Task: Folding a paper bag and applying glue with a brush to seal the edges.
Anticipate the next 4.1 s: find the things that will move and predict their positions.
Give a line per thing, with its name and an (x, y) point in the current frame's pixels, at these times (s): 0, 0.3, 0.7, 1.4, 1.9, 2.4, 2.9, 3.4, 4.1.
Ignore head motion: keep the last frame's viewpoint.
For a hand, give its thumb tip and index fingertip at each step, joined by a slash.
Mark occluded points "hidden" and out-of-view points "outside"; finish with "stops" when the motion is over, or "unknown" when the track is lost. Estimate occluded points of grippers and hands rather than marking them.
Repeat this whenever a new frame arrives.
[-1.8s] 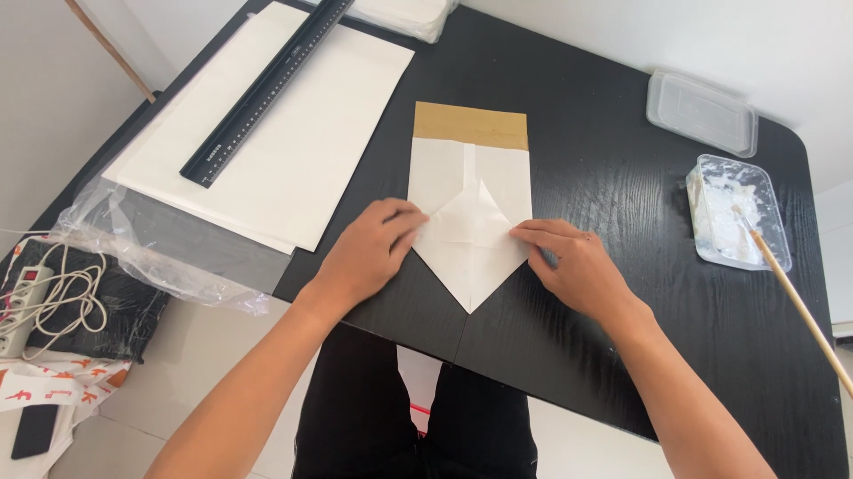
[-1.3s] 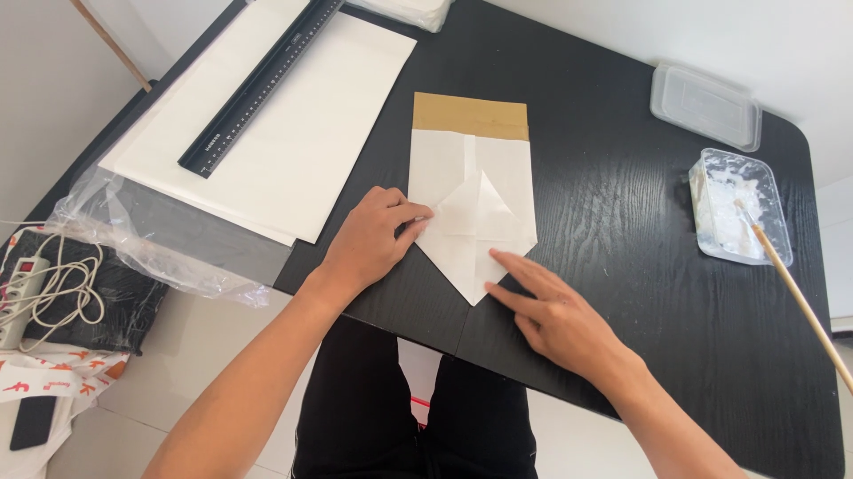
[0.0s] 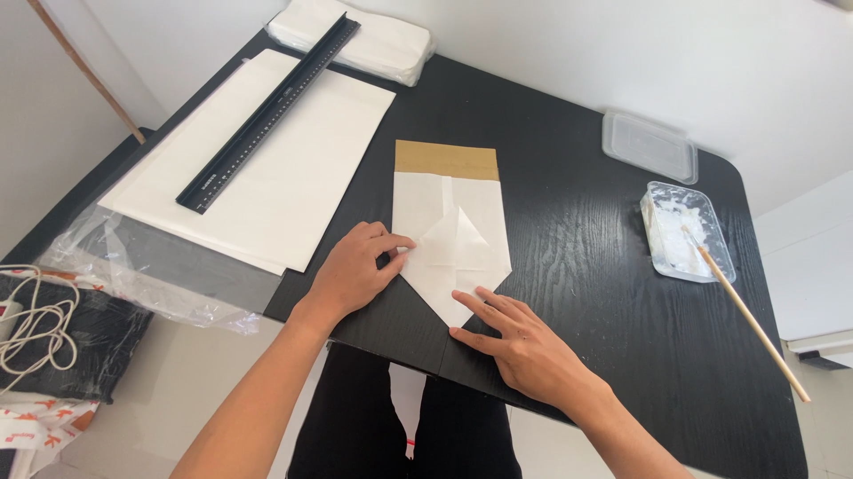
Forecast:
white and brown paper bag: (450, 228) (450, 229) (450, 230) (449, 253) (447, 238) (448, 230) stops
left hand: (402, 255)/(416, 247) (402, 255)/(413, 249) (404, 254)/(407, 249) (399, 257)/(397, 254) (399, 256)/(397, 256) (400, 254)/(399, 254) (402, 253)/(400, 254) (405, 253)/(400, 256) (424, 227)/(420, 232)
right hand: (502, 338)/(451, 331) (502, 340)/(452, 333) (487, 313)/(456, 306) (412, 251)/(413, 247) (423, 236)/(424, 233) (446, 215)/(447, 211) (451, 204)/(452, 202) (483, 216)/(474, 211) (481, 239)/(476, 232)

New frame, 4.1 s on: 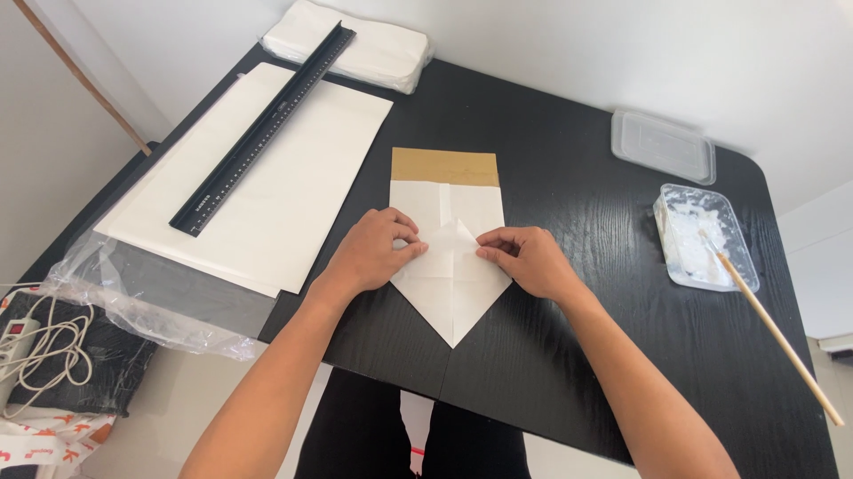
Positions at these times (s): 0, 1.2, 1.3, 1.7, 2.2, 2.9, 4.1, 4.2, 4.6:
white and brown paper bag: (448, 239) (446, 241) (447, 240) (445, 239) (445, 241) (446, 240) (448, 260) (447, 259) (447, 250)
left hand: (421, 244)/(418, 248) (450, 216)/(451, 214) (450, 215)/(453, 214) (413, 253)/(410, 251) (417, 255)/(420, 247) (419, 249)/(424, 243) (421, 252)/(414, 238) (420, 253)/(412, 241) (417, 255)/(407, 245)
right hand: (482, 253)/(477, 246) (461, 219)/(458, 213) (460, 220)/(457, 213) (491, 260)/(487, 247) (484, 253)/(482, 242) (482, 248)/(482, 243) (426, 249)/(401, 220) (430, 243)/(403, 218) (438, 236)/(417, 218)

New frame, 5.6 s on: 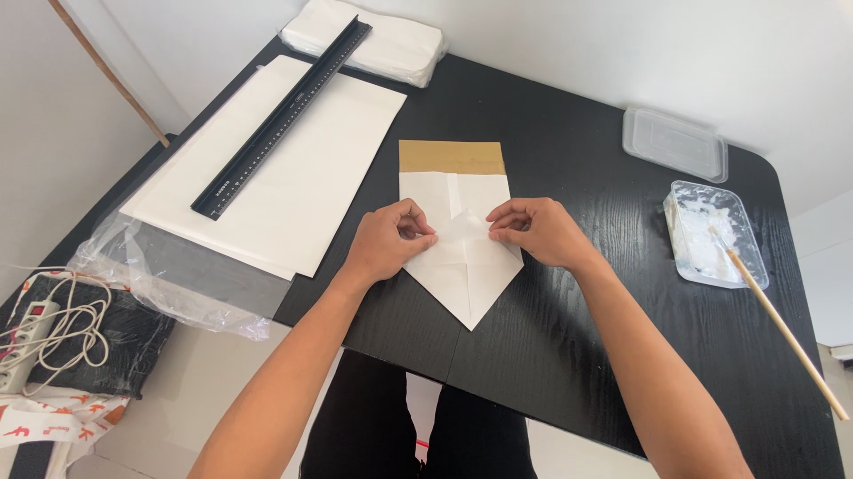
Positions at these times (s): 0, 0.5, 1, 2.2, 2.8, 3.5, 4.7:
left hand: (434, 242)/(426, 233) (435, 241)/(427, 233) (431, 241)/(436, 231) (434, 250)/(439, 257) (446, 262)/(456, 251) (454, 268)/(461, 241) (438, 246)/(452, 218)
right hand: (494, 237)/(487, 220) (472, 210)/(468, 191) (495, 245)/(489, 234) (489, 260)/(483, 258) (481, 270)/(473, 260) (485, 268)/(475, 242) (512, 257)/(503, 232)

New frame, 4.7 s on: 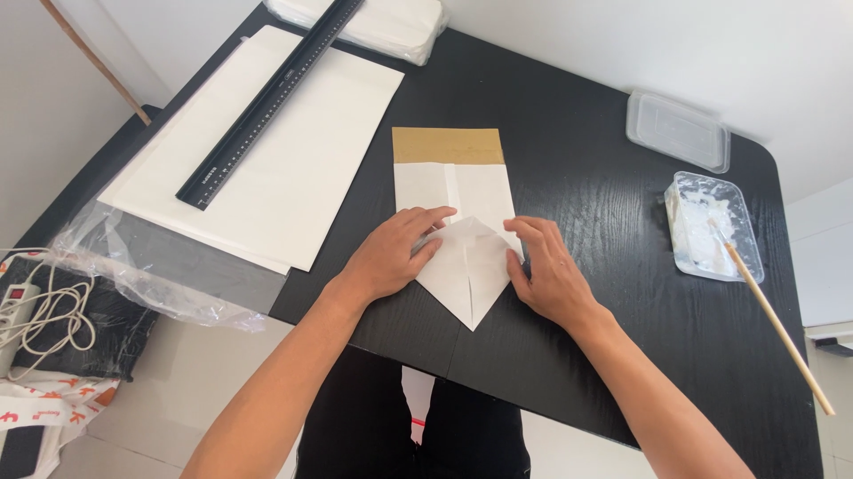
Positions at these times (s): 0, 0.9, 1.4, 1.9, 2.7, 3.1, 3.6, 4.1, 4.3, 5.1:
left hand: (438, 240)/(453, 211) (433, 234)/(447, 215) (432, 235)/(443, 215) (431, 235)/(441, 226) (430, 236)/(440, 225) (433, 240)/(442, 230) (436, 238)/(441, 230) (435, 241)/(439, 236) (436, 244)/(442, 239) (430, 258)/(440, 261)
right hand: (513, 252)/(505, 226) (534, 325)/(467, 326) (481, 320)/(447, 293) (431, 354)/(444, 298) (462, 364)/(470, 311) (517, 266)/(513, 229) (497, 246)/(493, 235) (497, 245)/(492, 236) (496, 246)/(488, 239) (501, 260)/(486, 262)

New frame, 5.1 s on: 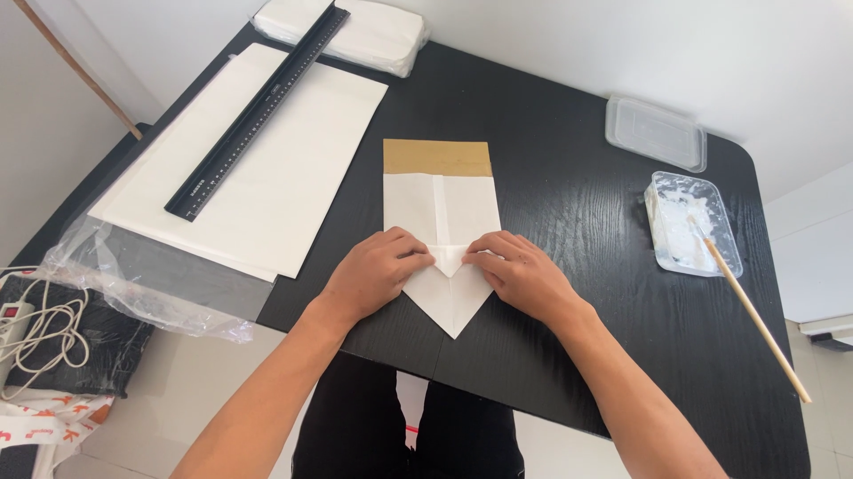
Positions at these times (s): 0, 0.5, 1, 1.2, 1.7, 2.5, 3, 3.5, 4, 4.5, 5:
wooden glue brush: (748, 306) (748, 306) (748, 306) (748, 306) (748, 306) (748, 306) (735, 319) (755, 327) (791, 269) (806, 231) (635, 287)
left hand: (416, 261)/(425, 264) (420, 262)/(430, 271) (421, 263)/(443, 271) (424, 266)/(440, 276) (428, 272)/(434, 279) (418, 258)/(420, 261) (418, 257)/(420, 260) (417, 257)/(421, 259) (417, 258)/(421, 260) (416, 259)/(424, 249) (413, 255)/(417, 251)
right hand: (485, 262)/(471, 263) (478, 286)/(456, 286) (477, 288)/(456, 286) (477, 290)/(455, 287) (479, 293)/(453, 286) (625, 303)/(616, 272) (744, 322)/(716, 311) (772, 338)/(761, 322) (808, 274)/(793, 260) (842, 240)/(816, 234) (654, 288)/(646, 285)

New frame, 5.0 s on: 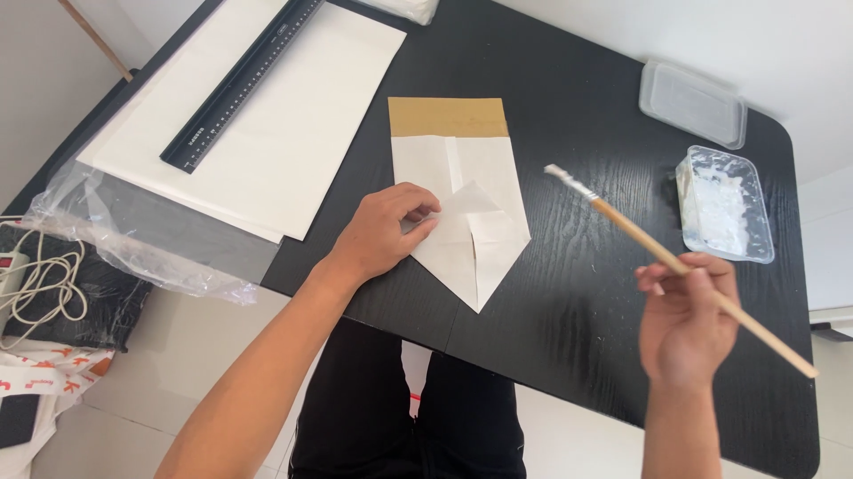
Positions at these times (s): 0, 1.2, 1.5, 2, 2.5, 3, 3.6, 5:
wooden glue brush: (678, 267) (559, 288) (552, 291) (557, 286) (547, 290) (555, 288) stops
right hand: (695, 269)/(686, 265) (565, 296)/(569, 288) (554, 297)/(558, 290) (569, 295)/(560, 284) (554, 299)/(550, 286) (564, 293)/(564, 284) (561, 292)/(565, 285) (555, 293)/(561, 287)

